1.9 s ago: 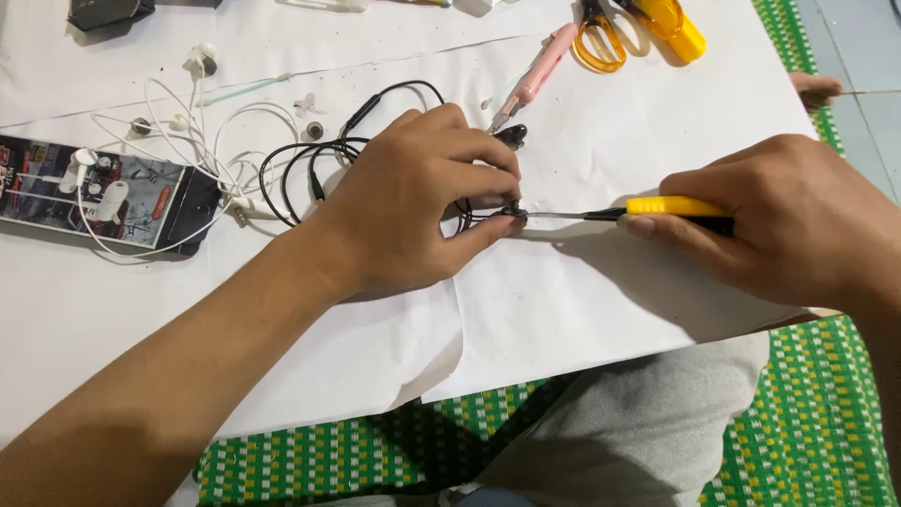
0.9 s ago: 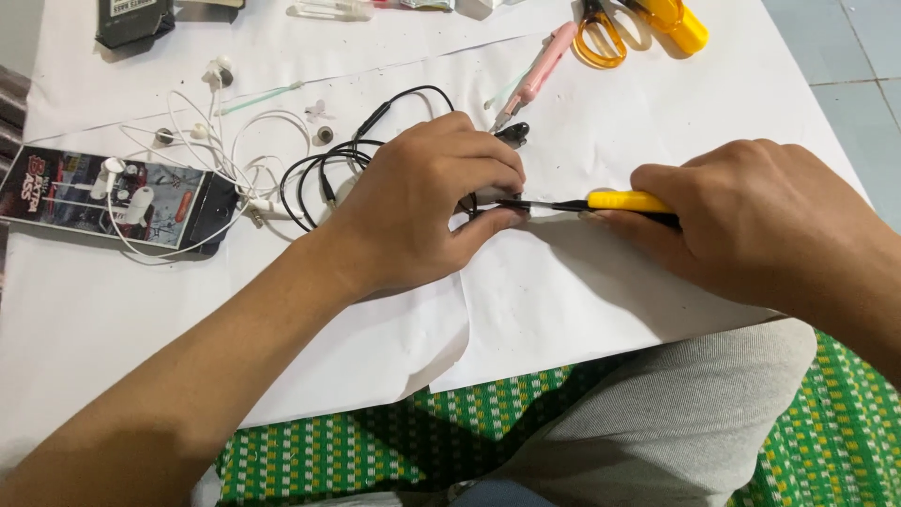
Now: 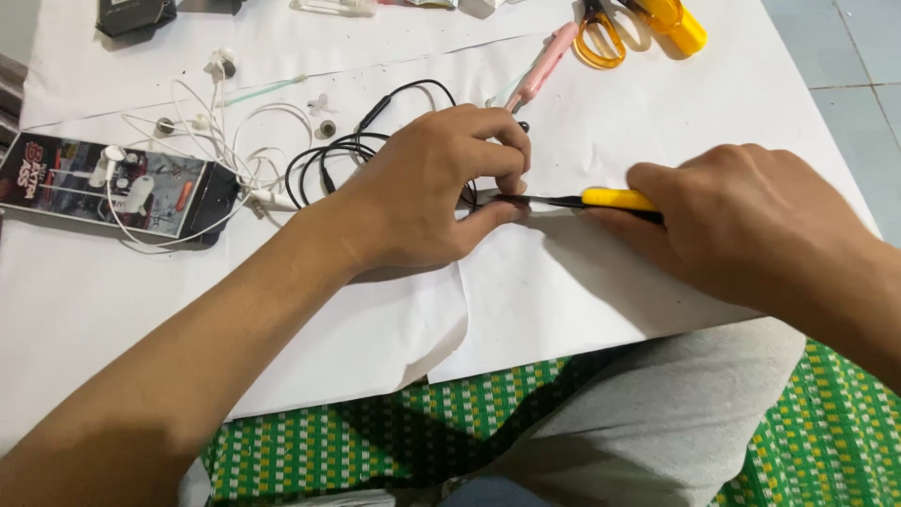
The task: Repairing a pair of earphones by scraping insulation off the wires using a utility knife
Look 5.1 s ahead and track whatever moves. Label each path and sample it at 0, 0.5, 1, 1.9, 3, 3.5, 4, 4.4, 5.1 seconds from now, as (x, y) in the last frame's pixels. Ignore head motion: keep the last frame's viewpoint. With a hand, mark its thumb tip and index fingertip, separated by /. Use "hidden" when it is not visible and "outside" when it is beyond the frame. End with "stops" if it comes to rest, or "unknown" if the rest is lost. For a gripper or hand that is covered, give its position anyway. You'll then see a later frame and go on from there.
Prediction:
yellow and black utility knife: (597, 200) (587, 198) (587, 194) (585, 198) (566, 195) (590, 205) (606, 208) (590, 204) (594, 208)
left hand: (510, 213)/(495, 211) (509, 211)/(501, 207) (506, 207)/(498, 202) (506, 210)/(520, 197) (512, 210)/(524, 203) (513, 217)/(529, 207) (494, 212)/(528, 201) (490, 205)/(520, 203) (496, 208)/(513, 207)
right hand: (617, 216)/(654, 212) (603, 214)/(652, 216) (600, 208)/(640, 206) (593, 217)/(647, 224) (578, 214)/(627, 221) (607, 229)/(651, 237) (627, 231)/(669, 242) (608, 224)/(651, 234) (600, 227)/(661, 256)

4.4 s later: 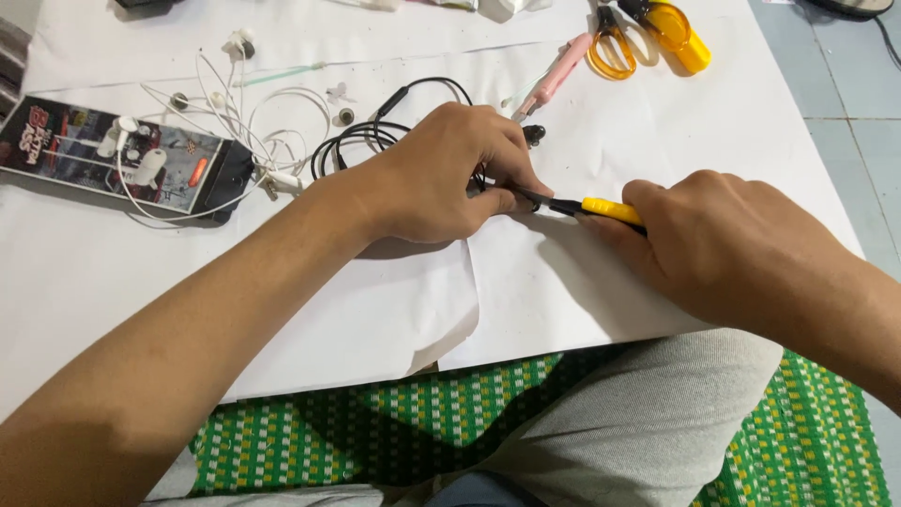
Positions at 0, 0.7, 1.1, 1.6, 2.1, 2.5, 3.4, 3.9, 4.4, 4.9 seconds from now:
yellow and black utility knife: (595, 208) (600, 213) (579, 200) (598, 206) (589, 203) (558, 193) (567, 186) (596, 189) (636, 183) (674, 234)
left hand: (503, 203)/(532, 203) (508, 206)/(525, 206) (508, 201)/(529, 200) (507, 198)/(536, 192) (503, 198)/(531, 191) (501, 196)/(522, 188) (507, 212)/(519, 190) (517, 210)/(534, 183) (519, 210)/(525, 181) (527, 207)/(528, 182)
right hand: (612, 228)/(652, 240) (605, 230)/(661, 261) (579, 218)/(633, 245) (612, 231)/(651, 243) (597, 222)/(643, 246) (555, 206)/(617, 234) (572, 201)/(608, 240) (602, 206)/(626, 235) (640, 203)/(672, 232) (683, 243)/(700, 227)

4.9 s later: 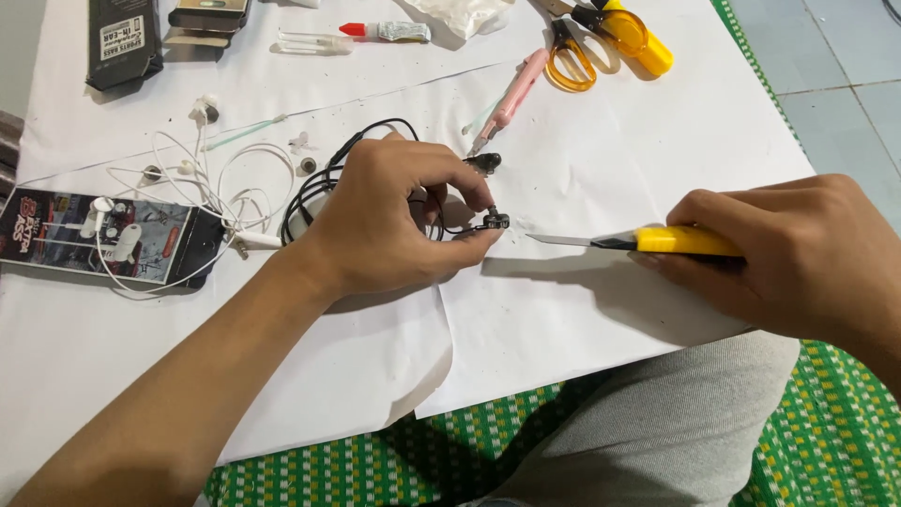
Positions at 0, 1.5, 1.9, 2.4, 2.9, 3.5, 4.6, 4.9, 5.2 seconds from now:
yellow and black utility knife: (653, 242) (612, 232) (591, 236) (551, 235) (549, 228) (556, 226) (558, 239) (549, 239) (557, 234)
left hand: (488, 239)/(484, 215) (492, 254)/(502, 228) (485, 245)/(493, 235) stops
right hand: (664, 250)/(679, 233) (629, 251)/(654, 247) (617, 253)/(646, 253) (555, 253)/(621, 262) (559, 247)/(596, 267) (564, 240)/(611, 238) (565, 257)/(626, 268) (553, 253)/(617, 267) (610, 269)/(603, 238)

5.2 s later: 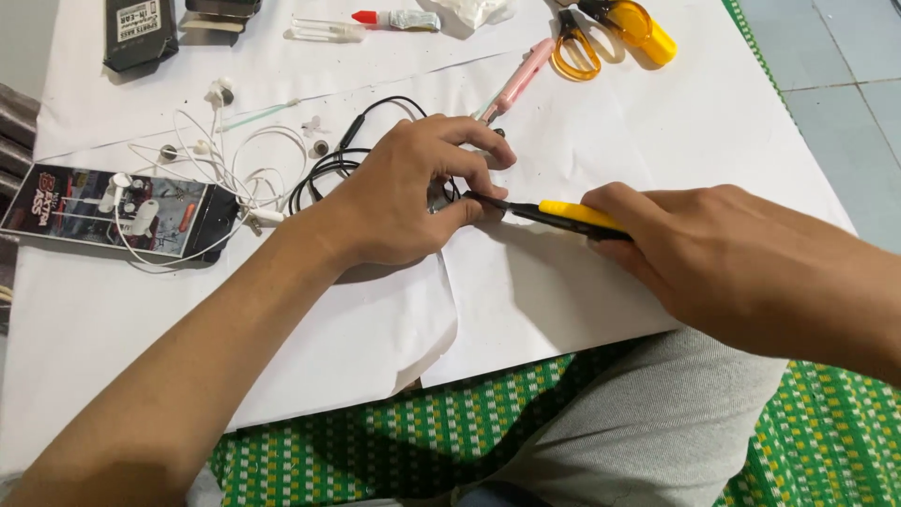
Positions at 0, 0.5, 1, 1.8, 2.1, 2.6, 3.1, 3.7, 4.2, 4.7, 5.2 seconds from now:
yellow and black utility knife: (560, 214) (578, 224) (554, 220) (582, 226) (615, 265) (622, 278) (618, 283) (608, 283) (633, 292) (619, 287) (601, 284)
black wired earphones: (349, 161) (350, 158) (348, 159) (372, 163) (392, 172) (396, 175) (397, 179) (407, 176) (399, 179) (406, 180) (411, 176)
left hand: (481, 215)/(494, 214) (484, 217)/(486, 216) (480, 213)/(478, 213) (520, 236)/(528, 226) (547, 272)/(546, 272) (538, 282)/(539, 280) (531, 288)/(539, 290) (534, 285)/(547, 285) (540, 289)/(545, 287) (537, 284)/(546, 289) (532, 279)/(545, 280)
right hand: (611, 247)/(605, 218) (610, 258)/(638, 248) (577, 258)/(610, 243) (621, 257)/(638, 248) (648, 294)/(678, 295) (650, 313)/(685, 304) (641, 316)/(691, 316) (633, 316)/(677, 318) (666, 327)/(710, 322) (642, 320)/(697, 324) (615, 315)/(668, 322)

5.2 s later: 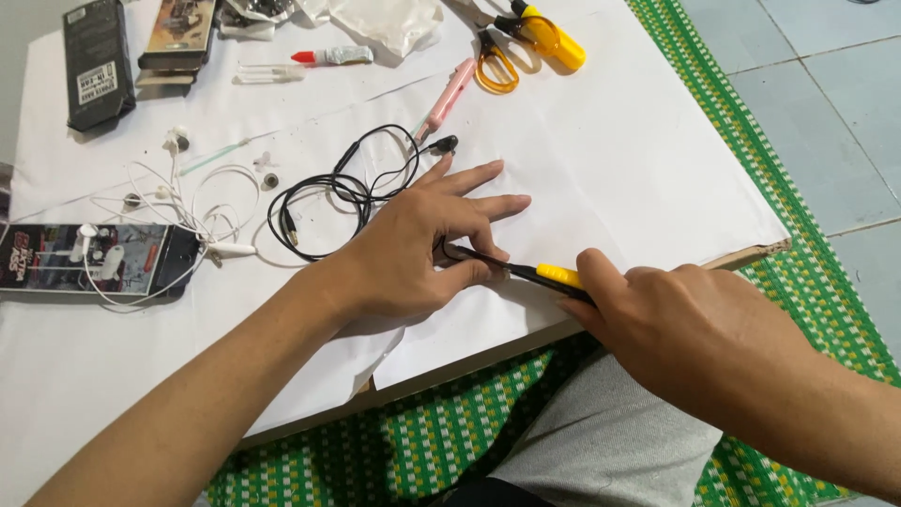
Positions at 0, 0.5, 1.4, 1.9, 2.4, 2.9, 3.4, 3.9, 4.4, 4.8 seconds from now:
yellow and black utility knife: (549, 277) (558, 276) (571, 289) (571, 298) (564, 299) (565, 293) (607, 286) (554, 102) (391, 99) (293, 150)
black wired earphones: (352, 194) (351, 194) (336, 198) (340, 198) (342, 197) (342, 196) (340, 193) (341, 198) (277, 193) (308, 216)
left hand: (479, 280)/(490, 280) (495, 290)/(496, 285) (494, 313)/(502, 281) (494, 312)/(502, 283) (491, 315)/(505, 281) (492, 316)/(501, 279) (493, 305)/(497, 278) (479, 268)/(502, 253) (409, 213)/(411, 203) (286, 183)/(285, 174)
right hand: (564, 305)/(614, 307) (578, 305)/(619, 315) (611, 316)/(635, 301) (603, 326)/(636, 314) (592, 327)/(631, 332) (585, 312)/(617, 339) (631, 305)/(662, 338) (574, 115)/(605, 135) (409, 113)/(436, 94) (330, 184)/(344, 180)

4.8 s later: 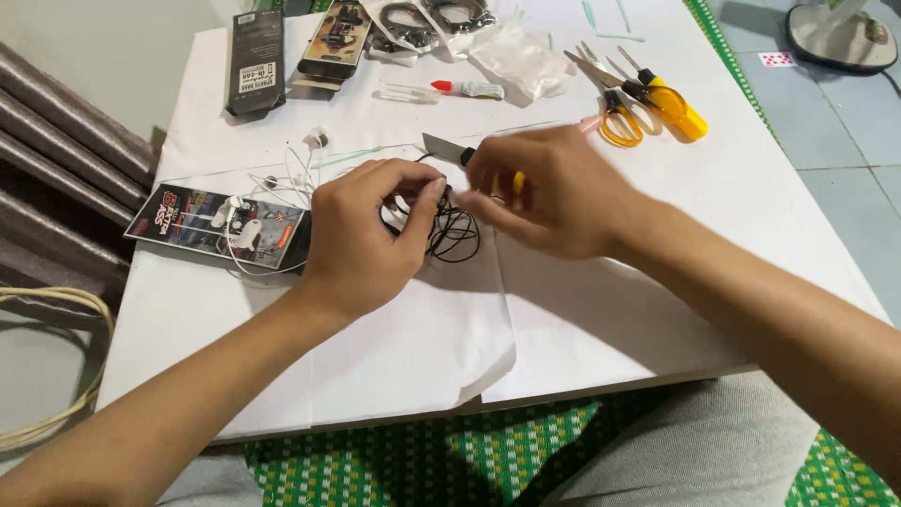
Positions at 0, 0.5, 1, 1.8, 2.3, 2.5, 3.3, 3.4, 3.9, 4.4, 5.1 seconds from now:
black wired earphones: (445, 223) (440, 222) (447, 227) (464, 226) (462, 226) (460, 226) (458, 229) (458, 230) (453, 230) (450, 212) (451, 218)
left hand: (434, 191)/(435, 184) (444, 190)/(439, 195) (448, 190)/(447, 192) (451, 198)/(442, 204) (448, 198)/(445, 201) (442, 200)/(449, 206) (442, 193)/(450, 216) (442, 193)/(449, 216) (445, 189)/(432, 233) (470, 211)/(471, 175) (455, 215)/(466, 190)
right hand: (466, 198)/(479, 196) (462, 216)/(446, 204) (460, 228)/(447, 209) (473, 218)/(462, 202) (473, 214)/(458, 212) (471, 208)/(467, 218) (483, 226)/(471, 224) (483, 226)/(467, 221) (482, 227)/(466, 226) (487, 206)/(467, 208) (492, 209)/(467, 212)

